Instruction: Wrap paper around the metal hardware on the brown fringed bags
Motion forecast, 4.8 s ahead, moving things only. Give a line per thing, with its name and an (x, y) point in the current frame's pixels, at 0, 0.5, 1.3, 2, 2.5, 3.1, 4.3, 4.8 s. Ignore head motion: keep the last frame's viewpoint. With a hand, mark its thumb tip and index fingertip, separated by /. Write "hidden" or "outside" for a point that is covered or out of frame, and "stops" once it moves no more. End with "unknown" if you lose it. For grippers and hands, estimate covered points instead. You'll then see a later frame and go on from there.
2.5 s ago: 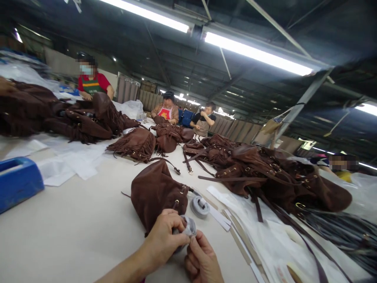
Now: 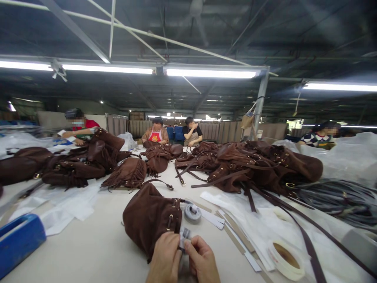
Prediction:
brown fringed bag with wrapped coiled straps: (152, 217) (151, 211) (147, 200) (151, 170) (151, 204) (146, 204) (144, 199) (146, 202)
left hand: (177, 254)/(183, 240) (142, 258)/(157, 256) (143, 232)/(146, 238) (141, 166)/(141, 165) (149, 214)/(152, 211) (141, 219)/(147, 218) (131, 210)/(152, 221) (147, 217)/(155, 223)
right hand: (185, 241)/(189, 253) (210, 258)/(203, 250) (173, 229)/(168, 230) unknown

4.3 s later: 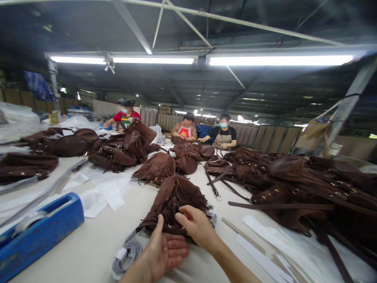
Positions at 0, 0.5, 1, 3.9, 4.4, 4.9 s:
brown fringed bag with wrapped coiled straps: (177, 206) (179, 212) (176, 225) (178, 240) (178, 242) (185, 242)
left hand: (162, 214)/(184, 236) (180, 230)/(190, 244) (168, 265)/(174, 277) (165, 264)/(160, 276) outside (155, 280)/outside
right hand: (178, 214)/(178, 214) (185, 258)/(176, 262) (160, 254)/(148, 261) unknown

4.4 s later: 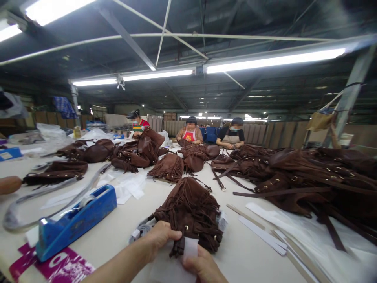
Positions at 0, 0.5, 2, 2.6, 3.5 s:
brown fringed bag with wrapped coiled straps: (188, 212) (194, 212) (188, 216) (189, 217) (186, 221)
white wrapping paper sheet: (181, 255) (176, 249) (169, 268) (173, 271) (167, 278)
left hand: (183, 238)/(180, 239) (174, 231)/(177, 239) (175, 257)/(179, 252) (181, 261)/(183, 254) unknown
right hand: (182, 263)/(175, 245) (179, 243)/(174, 239) (179, 250)/(168, 260) (181, 243)/(180, 260) (174, 247)/(170, 268)

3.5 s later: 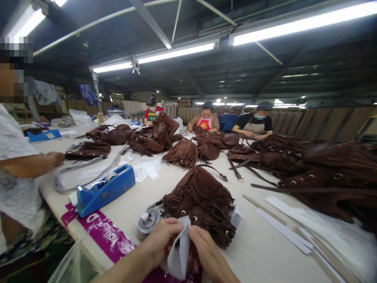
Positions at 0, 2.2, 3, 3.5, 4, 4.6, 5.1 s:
white wrapping paper sheet: (180, 248) hidden hidden hidden (188, 230) (188, 235) (188, 241)
right hand: (186, 224)/(182, 241) outside unknown

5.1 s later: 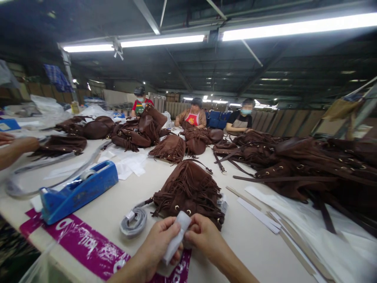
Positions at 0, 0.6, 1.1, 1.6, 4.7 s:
brown fringed bag with wrapped coiled straps: (188, 193) (190, 197) (190, 195) (196, 194) (106, 126)
brown fringed bag: (168, 149) (168, 149) (168, 149) (168, 149) (194, 189)
white wrapping paper sheet: (176, 237) (181, 239) (181, 231) (179, 228) (179, 228)
left hand: (184, 220)/(185, 227) (187, 228)/(175, 212) (184, 230)/(173, 208) (171, 219)/(187, 205) (195, 179)/(197, 180)
right hand: (187, 236)/(187, 230) (184, 236)/(182, 231) (185, 233)/(176, 230) (229, 235)/(217, 225) (215, 202)/(216, 183)

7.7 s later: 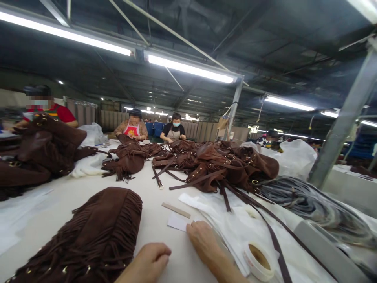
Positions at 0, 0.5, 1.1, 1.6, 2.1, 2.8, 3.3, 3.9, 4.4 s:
bunch of white and tan cardboard strips: (183, 225) (176, 228) (180, 236) (180, 234) (175, 230) (181, 230) (189, 230) (189, 226) (178, 228)
right hand: (196, 233)/(189, 234) (181, 233)/(182, 232) (180, 221)/(181, 225) (183, 221)/(182, 223) (182, 216)/(180, 217) (194, 206)/(190, 211) (187, 209)/(186, 215) (179, 218)/(178, 218) (184, 214)/(184, 223)

